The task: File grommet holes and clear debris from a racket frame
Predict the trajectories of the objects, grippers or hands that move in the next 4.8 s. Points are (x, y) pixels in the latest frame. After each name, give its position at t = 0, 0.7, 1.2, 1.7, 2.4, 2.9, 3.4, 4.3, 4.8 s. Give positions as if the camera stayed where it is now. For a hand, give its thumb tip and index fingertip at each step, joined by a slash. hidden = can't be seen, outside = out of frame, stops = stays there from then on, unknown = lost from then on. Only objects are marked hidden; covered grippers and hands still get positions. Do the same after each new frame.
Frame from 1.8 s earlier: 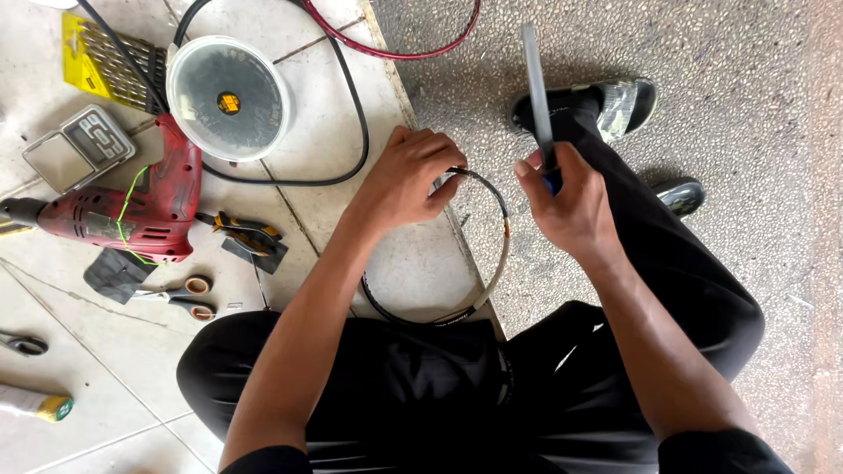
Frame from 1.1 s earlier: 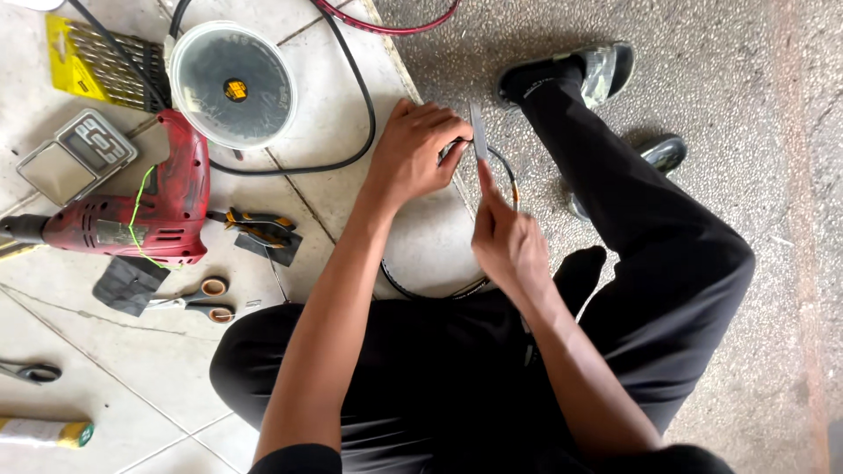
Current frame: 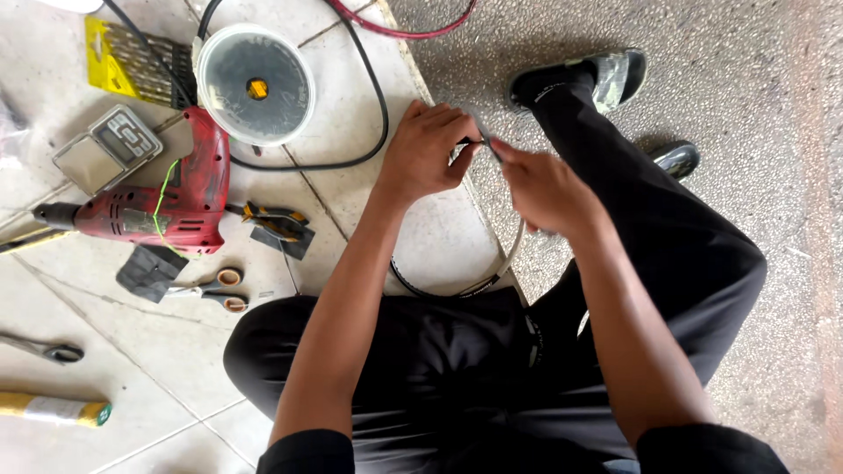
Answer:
metal hand file with dark handle: (491, 145) (542, 131) (545, 125) (547, 123) (544, 124) (545, 122) (545, 120) (556, 116) (556, 121)
unstrung black, white and orange badminton racket: (518, 237) (529, 204) stops
left hand: (474, 145)/(472, 144) (478, 145)/(492, 149) (474, 137)/(484, 143) (466, 130)/(473, 136) (478, 136)/(494, 140) (471, 133)/(489, 125) (465, 146)/(488, 124) (504, 108)/(475, 131) (498, 143)/(510, 150)
right hand: (514, 163)/(491, 146) (558, 158)/(545, 143) (559, 158)/(547, 142) (562, 156)/(548, 139) (559, 155)/(547, 139) (561, 153)/(548, 137) (560, 154)/(548, 136) (572, 148)/(562, 128) (574, 151)/(563, 132)

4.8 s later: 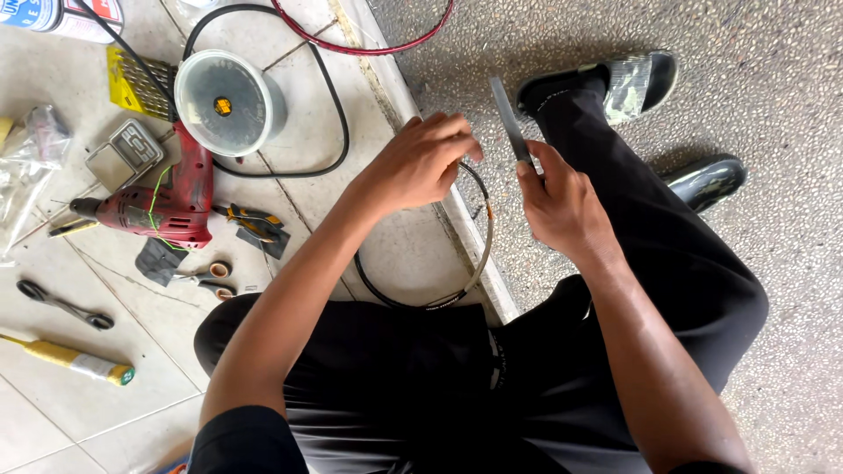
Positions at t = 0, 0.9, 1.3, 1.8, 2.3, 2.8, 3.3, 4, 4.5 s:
metal hand file with dark handle: (515, 136) (513, 117) (471, 113) (499, 107) (517, 137) (482, 164) (521, 137) (446, 194) (421, 150)
unstrung black, white and orange badminton racket: (490, 217) (490, 217) (486, 222) (473, 232) (405, 255) (355, 236) (333, 213) (319, 194) (303, 195)
left hand: (453, 157)/(467, 164) (413, 145)/(419, 145) (464, 263)/(478, 285) (404, 286)/(416, 267) (237, 231)/(237, 187) (225, 120)/(226, 96) (222, 98)/(229, 77) (205, 87)/(219, 73) (205, 85)/(221, 101)
right hand: (530, 167)/(527, 147) (484, 161)/(517, 164) (463, 176)/(488, 173) (469, 166)/(495, 176) (444, 181)/(484, 185) (418, 186)/(454, 194) (502, 176)/(496, 202) (480, 221)/(455, 197) (463, 184)/(435, 160)

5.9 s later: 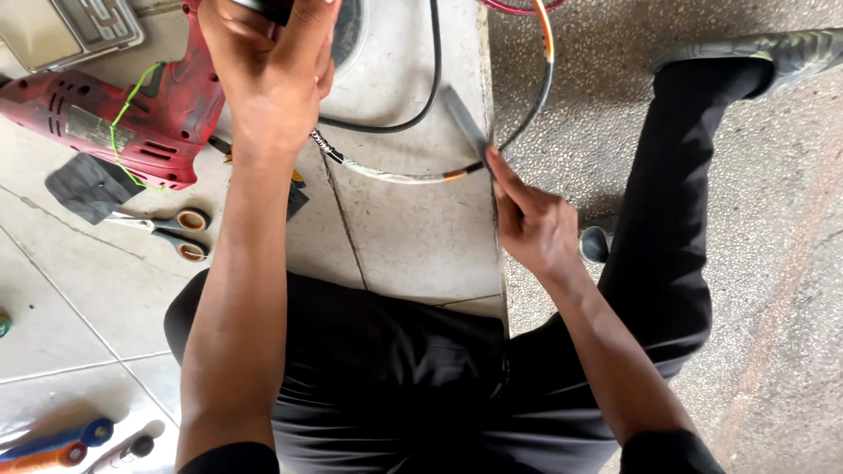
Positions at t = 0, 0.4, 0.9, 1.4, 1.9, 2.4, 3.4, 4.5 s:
metal hand file with dark handle: (476, 136) (510, 201) (524, 189) (475, 129) (500, 162) (541, 209) (505, 191) (526, 210)
unstrung black, white and orange badminton racket: (449, 175) (448, 175) (442, 177) (436, 176) (431, 175) (408, 201) (401, 211) (434, 205)
left hand: outside/(297, 54) outside/(286, 65) outside/(289, 52) outside/(289, 69) outside/(305, 49) (385, 20)/(338, 76) (432, 55)/(406, 101) (437, 89)/(446, 58)
right hand: (502, 185)/(493, 153) (529, 247)/(524, 217) (542, 235)/(537, 206) (502, 178)/(491, 146) (521, 208)/(514, 178) (552, 262)/(554, 234) (523, 241)/(519, 210) (537, 261)/(541, 234)

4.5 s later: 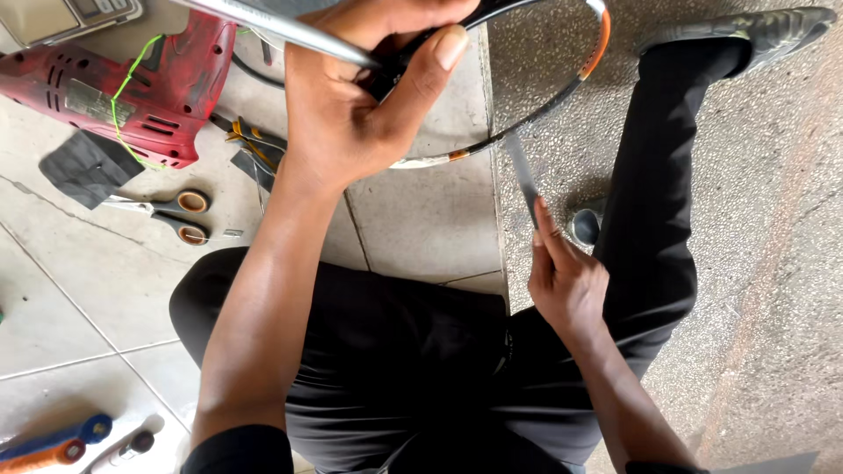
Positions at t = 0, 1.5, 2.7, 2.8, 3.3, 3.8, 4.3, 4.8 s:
metal hand file with dark handle: (527, 183) (509, 164) (504, 158) (496, 122) (504, 132) (534, 150) (486, 106) (490, 133)
unstrung black, white and orange badminton racket: (453, 157) (453, 123) (461, 128) (461, 122) (417, 97) (421, 122) (443, 82) (435, 73)
left hand: (457, 37)/(466, 6) (410, 27)/outside (462, 93)/(469, 58) (460, 81)/(468, 47) (473, 89)/(476, 67) (480, 100)/(523, 50) (522, 54)/(561, 4) (505, 36)/outside
right hand: (539, 234)/(543, 205) (527, 216)/(524, 187) (516, 211)/(513, 180) (512, 176)/(507, 141) (518, 182)/(514, 148) (542, 210)/(546, 176) (503, 146)/(488, 100) (514, 182)/(504, 145)

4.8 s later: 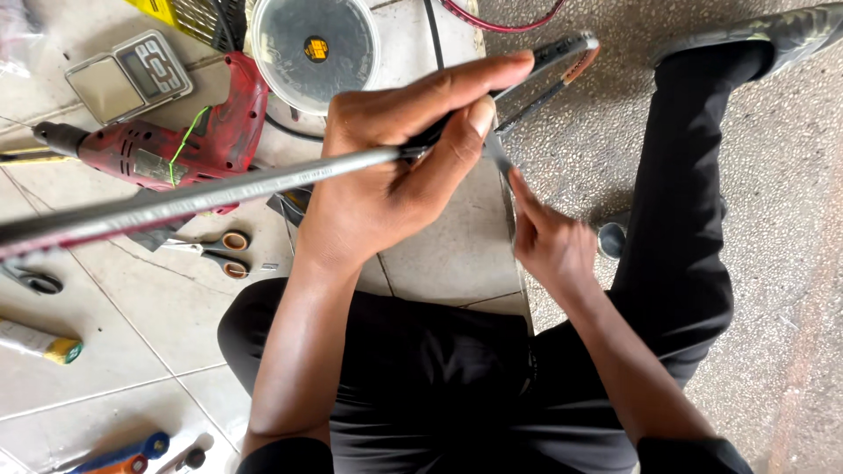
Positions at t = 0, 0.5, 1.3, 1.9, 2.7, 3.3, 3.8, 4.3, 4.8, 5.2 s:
metal hand file with dark handle: (502, 161) (515, 171) (499, 106) (493, 106) (484, 127) (489, 145) (509, 168) (529, 206) (550, 150) (506, 105)
unstrung black, white and orange badminton racket: (428, 138) (433, 141) (439, 138) (442, 202) (449, 231) (428, 221) (436, 223) (436, 220) (454, 227) (471, 228)
left hand: (485, 105)/(516, 63) (486, 101)/(521, 58) (495, 102)/(525, 53) (497, 180)/(532, 151) (475, 245)/(520, 212) (467, 232)/(511, 198) (477, 234)/(524, 196) (490, 221)/(537, 181) (519, 222)/(570, 182) (537, 223)/(592, 176)
right hand: (529, 204)/(516, 171) (537, 215)/(531, 186) (521, 150)/(508, 114) (515, 168)/(502, 150) (500, 194)/(500, 148) (519, 210)/(520, 230) (532, 226)/(522, 203) (542, 245)/(537, 214) (553, 220)/(562, 186) (520, 167)/(523, 122)

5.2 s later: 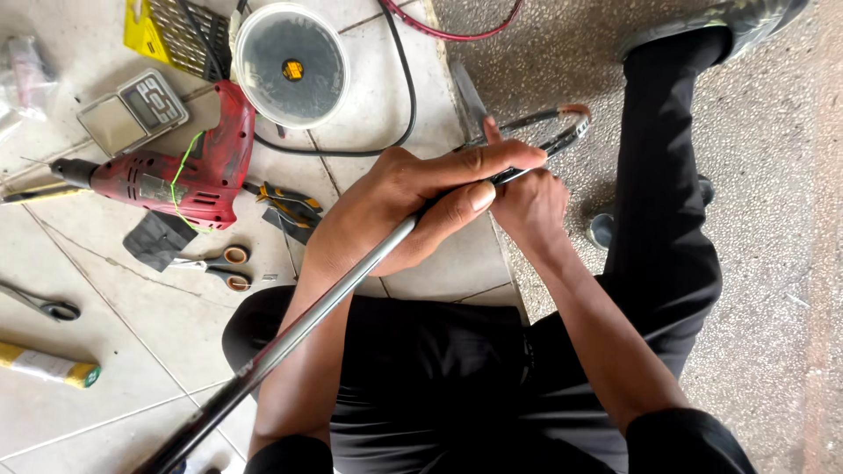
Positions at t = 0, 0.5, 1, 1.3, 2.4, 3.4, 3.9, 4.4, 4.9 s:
metal hand file with dark handle: (476, 108) (490, 107) (516, 177) (512, 184) (501, 330) (566, 210) (530, 214) (525, 178) (497, 187)
unstrung black, white and orange badminton racket: (432, 203) (447, 188) (435, 185) (433, 181) (369, 272) outside outside (475, 5) (349, 224)
left hand: (487, 191)/(531, 147) (506, 178)/(549, 137) (495, 168)/(532, 131) (482, 172)/(519, 132) (396, 335)/(397, 263) (408, 158)/(409, 206) (352, 154)/(365, 195) (341, 205)/(379, 236) (336, 222)/(339, 198)
right hand: (496, 163)/(494, 122) (512, 162)/(517, 185) (528, 216)/(526, 180) (526, 214)/(538, 173) (441, 400)/(450, 359) (545, 238)/(531, 261) (523, 236)/(542, 263) (508, 195)/(556, 163) (513, 209)/(531, 169)

